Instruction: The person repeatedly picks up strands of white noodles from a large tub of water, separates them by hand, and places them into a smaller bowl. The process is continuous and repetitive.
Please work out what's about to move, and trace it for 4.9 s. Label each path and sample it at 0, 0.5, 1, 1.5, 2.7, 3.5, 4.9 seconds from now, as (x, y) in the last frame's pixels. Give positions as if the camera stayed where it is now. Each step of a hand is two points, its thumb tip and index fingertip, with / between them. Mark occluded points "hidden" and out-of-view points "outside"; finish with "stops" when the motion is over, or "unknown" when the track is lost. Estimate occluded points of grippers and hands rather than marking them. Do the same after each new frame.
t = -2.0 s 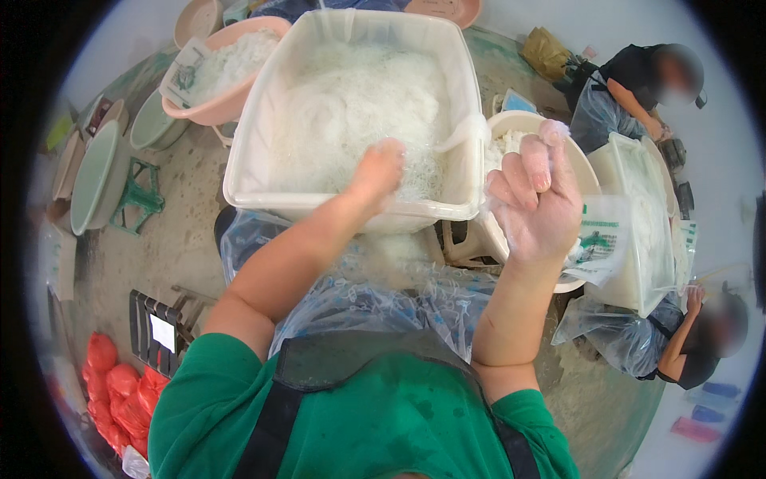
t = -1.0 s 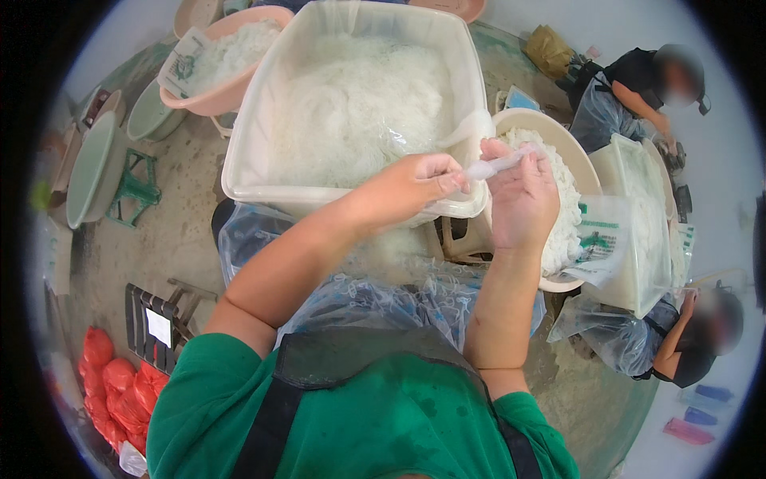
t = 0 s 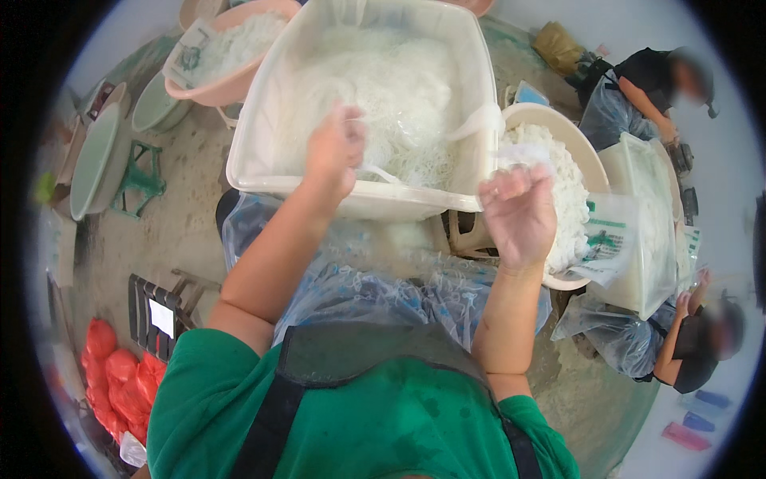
bunch of white noodle strands: (373, 172) (384, 196) (544, 40) (407, 136) (504, 133) (490, 142) (491, 115)
left hand: (355, 117)/(361, 125) (395, 206)/(401, 206) unknown
right hand: (557, 185)/(532, 173) (429, 192)/(428, 164) (549, 76)/(544, 67) (430, 189)/(427, 183) (471, 142)/(460, 122) (491, 144)/(485, 141) (477, 128)/(466, 133)

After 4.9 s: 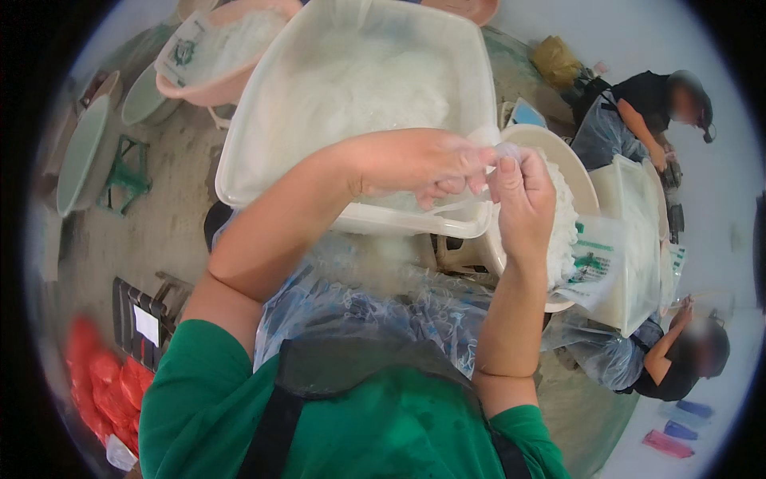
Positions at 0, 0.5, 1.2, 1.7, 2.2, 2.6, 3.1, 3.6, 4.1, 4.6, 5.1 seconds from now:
bunch of white noodle strands: (504, 153) (430, 126) (536, 118) (480, 174) (511, 182) (530, 185) (516, 190) (445, 189) (362, 212) (415, 183) (411, 148)
left hand: (479, 119)/(471, 160) (365, 101)/(362, 111) (386, 116)/(380, 124) (456, 198)/(444, 197) (472, 183)/(459, 161) (487, 184)/(476, 220) (497, 168)/(493, 174) (441, 163)/(441, 174) (340, 223)/(345, 216) (404, 186)/(409, 196) (379, 89)/(382, 105)
right hand: (486, 163)/(474, 167) (463, 147)/(467, 131) (535, 119)/(507, 106) (508, 167)/(501, 162) (511, 165)/(503, 148) (540, 169)/(517, 153) (518, 192)/(510, 176) (610, 207)/(599, 205) (416, 236)/(422, 226) (404, 205)/(398, 192) (443, 156)/(440, 138)

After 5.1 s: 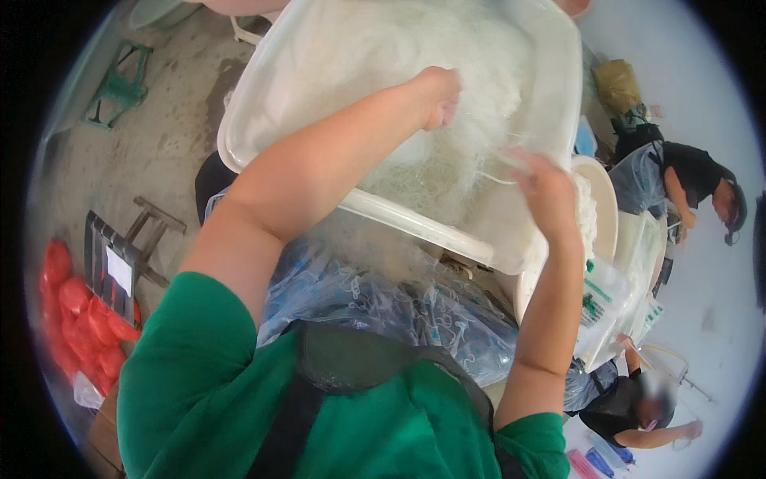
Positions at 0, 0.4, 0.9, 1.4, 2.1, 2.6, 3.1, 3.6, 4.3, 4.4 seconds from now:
bunch of white noodle strands: (485, 150) (474, 172) (564, 243) (567, 282) (620, 283) (618, 306) (610, 309) (668, 338) (582, 293) (581, 291)
left hand: (472, 63)/(468, 83) (471, 62)/(461, 82) (591, 213)/(571, 241) (601, 236)/(582, 261) (538, 275)/(543, 238) (589, 284)/(557, 310) (621, 295)/(596, 290) (537, 228)/(532, 241) (599, 278)/(562, 304) (597, 274)/(560, 301)
right hand: (517, 175)/(521, 153) (478, 207)/(478, 206) (591, 258)/(588, 255) (542, 332)/(558, 329) (639, 297)/(647, 281) (641, 302)/(630, 271) (614, 310)/(615, 296) (663, 345)/(660, 357) (586, 308)/(579, 274) (574, 305)/(564, 273)

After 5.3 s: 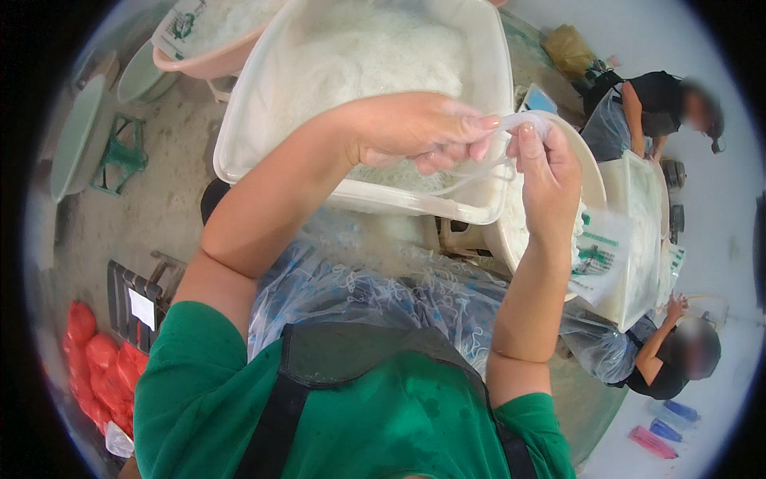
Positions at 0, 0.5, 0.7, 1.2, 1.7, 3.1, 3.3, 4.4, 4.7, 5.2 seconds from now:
bunch of white noodle strands: (517, 122) (416, 111) (428, 136) (536, 138) (498, 176) (519, 169) (516, 188) (579, 208) (563, 183) (397, 197)
left hand: (488, 103)/(481, 135) (390, 65)/(383, 80) (391, 63)/(381, 80) (462, 144)/(464, 149) (521, 163)/(499, 166) (521, 156)/(491, 159) (497, 160)/(483, 163) (477, 155)/(482, 161) (505, 171)/(502, 159) (400, 213)/(401, 206)
right hand: (510, 134)/(503, 137) (437, 140)/(431, 131) (444, 196)/(444, 187) (597, 121)/(580, 129) (501, 195)/(503, 176) (520, 177)/(522, 181) (517, 193)/(509, 196) (624, 190)/(607, 182) (619, 193)/(613, 176) (457, 201)/(458, 174)

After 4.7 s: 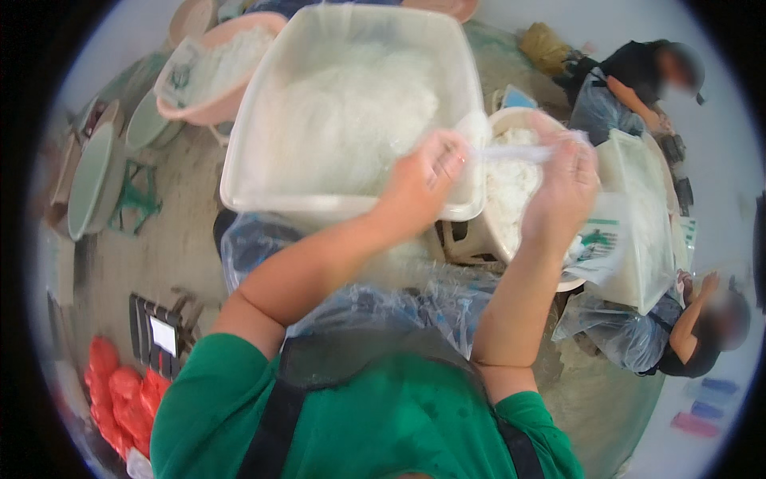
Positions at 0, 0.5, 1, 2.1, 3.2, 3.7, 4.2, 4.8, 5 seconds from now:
bunch of white noodle strands: (515, 153) (383, 208) (360, 91) (458, 129) (487, 147) (487, 136) (471, 159) (491, 164) (524, 167)
left hand: (458, 156)/(456, 148) (386, 220)/(389, 216) outside/(190, 10) (371, 90)/(372, 102) (480, 128)/(465, 127) (485, 163)/(482, 149) (463, 146)/(440, 170) (461, 193)/(475, 151) (461, 183)/(474, 171)
right hand: (572, 146)/(564, 134) (431, 198)/(429, 173) (470, 153)/(461, 148) (472, 90)/(460, 104) (463, 158)/(453, 131) (495, 122)/(478, 112) (470, 160)/(469, 162) (490, 170)/(481, 158) (568, 160)/(555, 144)

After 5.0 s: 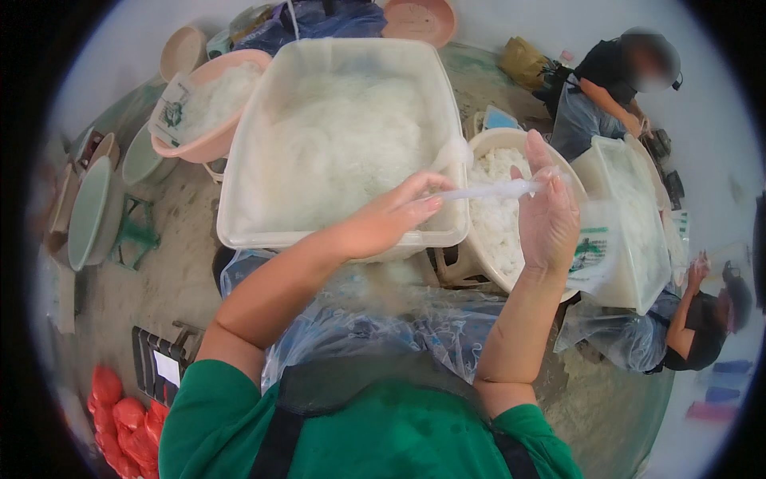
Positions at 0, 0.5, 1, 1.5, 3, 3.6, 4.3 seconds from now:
bunch of white noodle strands: (493, 189) (428, 185) (479, 205) (448, 190) (392, 130) (394, 215) (451, 189)
left hand: (436, 212)/(449, 199) (429, 174)/(421, 184) (446, 219)/(443, 204) (459, 170)/(443, 162) (307, 100)/(316, 109) (358, 130)/(360, 143) (425, 200)/(424, 199)
right hand: (534, 177)/(521, 163) (535, 171)/(541, 155) (470, 188)/(453, 179) (442, 201)/(438, 184) (439, 161)/(439, 154) (409, 206)/(409, 210) (485, 140)/(477, 145)

